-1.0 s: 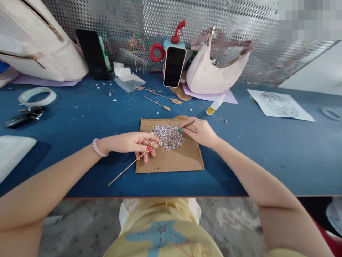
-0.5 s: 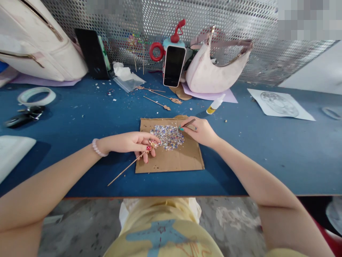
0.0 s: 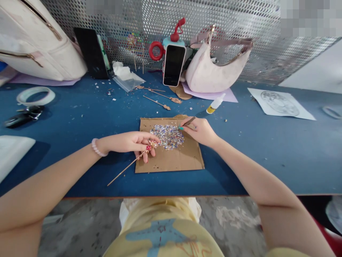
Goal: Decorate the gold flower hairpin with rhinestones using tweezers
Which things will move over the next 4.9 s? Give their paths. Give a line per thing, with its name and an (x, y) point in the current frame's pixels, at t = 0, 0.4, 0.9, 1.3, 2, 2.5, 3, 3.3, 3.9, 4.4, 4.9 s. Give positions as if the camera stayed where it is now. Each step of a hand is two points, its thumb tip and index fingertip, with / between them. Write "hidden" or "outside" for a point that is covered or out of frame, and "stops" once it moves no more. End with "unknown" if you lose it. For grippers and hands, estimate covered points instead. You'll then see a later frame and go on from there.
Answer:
metal tweezers: (187, 123) (187, 123) (187, 124) (188, 121) (187, 122) (188, 122) (190, 123) (190, 127) (189, 131) (186, 135) (186, 135)
right hand: (183, 126)/(180, 127) (183, 126)/(179, 127) (183, 126)/(179, 127) (185, 125)/(181, 126) (183, 126)/(179, 127) (185, 125)/(182, 126) (186, 126)/(184, 127) (186, 131)/(184, 132) (185, 136)/(183, 138) (182, 138)/(180, 141) (182, 139)/(179, 142)

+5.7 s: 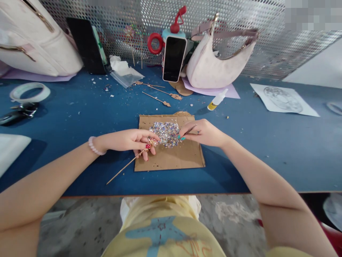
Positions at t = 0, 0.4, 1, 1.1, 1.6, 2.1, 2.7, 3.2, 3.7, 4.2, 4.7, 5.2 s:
metal tweezers: (187, 132) (188, 130) (184, 130) (182, 130) (178, 133) (179, 132) (178, 134) (179, 130) stops
left hand: (153, 149)/(161, 142) (156, 148)/(162, 142) (151, 142)/(159, 131) (150, 141)/(157, 130) (147, 143)/(158, 131) stops
right hand: (182, 136)/(180, 139) (182, 134)/(179, 138) (179, 134)/(176, 136) (177, 134)/(174, 134) (173, 136)/(171, 138) (175, 136)/(172, 137) (173, 135)/(170, 138) (174, 133)/(171, 133) stops

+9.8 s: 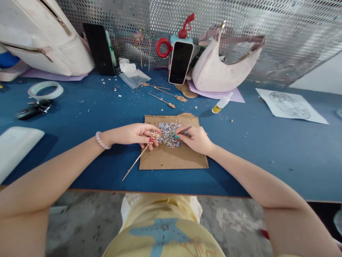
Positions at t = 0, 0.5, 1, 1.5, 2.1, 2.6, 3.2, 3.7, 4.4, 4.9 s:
gold flower hairpin: (148, 146) (148, 146) (148, 146) (148, 145) (148, 146) (148, 146) (154, 151) (155, 155) stops
metal tweezers: (182, 132) (182, 132) (182, 131) (183, 129) (183, 130) (182, 132) (186, 136) (180, 144) stops
left hand: (153, 143)/(162, 134) (154, 142)/(162, 133) (154, 142)/(163, 133) (153, 143)/(162, 133) (154, 143)/(162, 134) (154, 142)/(162, 134) (159, 148)/(167, 136) (160, 152)/(169, 140) stops
right hand: (177, 134)/(174, 136) (177, 134)/(174, 136) (178, 134)/(174, 136) (178, 132)/(175, 133) (178, 134)/(175, 135) (178, 134)/(175, 136) (178, 137)/(175, 140) (173, 143)/(170, 147) stops

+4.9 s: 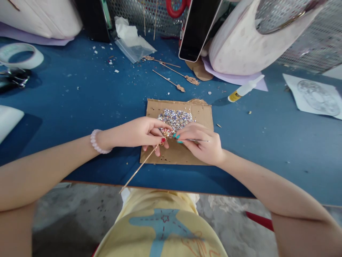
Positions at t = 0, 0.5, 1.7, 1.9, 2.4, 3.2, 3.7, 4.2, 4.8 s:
gold flower hairpin: (158, 146) (158, 145) (155, 144) (155, 143) (157, 141) (157, 142) (155, 139) (160, 138) (155, 142)
metal tweezers: (190, 140) (190, 139) (197, 131) (197, 131) (200, 126) (200, 122) (204, 118) (195, 123) (188, 126)
left hand: (165, 143)/(176, 129) (166, 144)/(176, 131) (168, 136)/(169, 133) (167, 135)/(168, 133) (167, 128)/(169, 131) (167, 138)/(172, 131) (166, 137)/(170, 135) (161, 140)/(161, 146) (159, 147)/(159, 151)
right hand: (179, 138)/(177, 142) (179, 138)/(175, 142) (186, 130)/(182, 132) (187, 130)/(182, 133) (189, 127)/(185, 127) (190, 125)/(187, 124) (194, 120)/(192, 119) (186, 126)/(183, 128) (181, 128)/(177, 132)

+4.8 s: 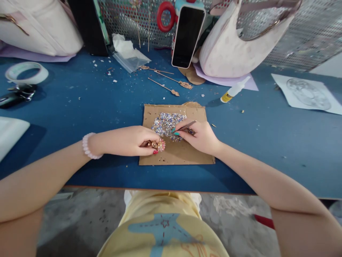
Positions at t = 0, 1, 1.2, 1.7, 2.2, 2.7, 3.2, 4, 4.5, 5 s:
metal tweezers: (184, 128) (181, 126) (182, 126) (182, 127) (182, 131) (183, 134) stops
left hand: (157, 149)/(157, 153) (158, 149)/(156, 152) (157, 149)/(156, 153) (156, 149)/(153, 153) (151, 148)/(148, 151) (152, 148)/(147, 151) (152, 147)/(148, 151) (152, 148)/(147, 151) (151, 148)/(150, 151) (152, 148)/(151, 151)
right hand: (177, 130)/(174, 133) (174, 128)/(171, 131) (174, 129)/(171, 132) (175, 128)/(171, 133) (176, 134)/(174, 137) (175, 135)/(173, 140) stops

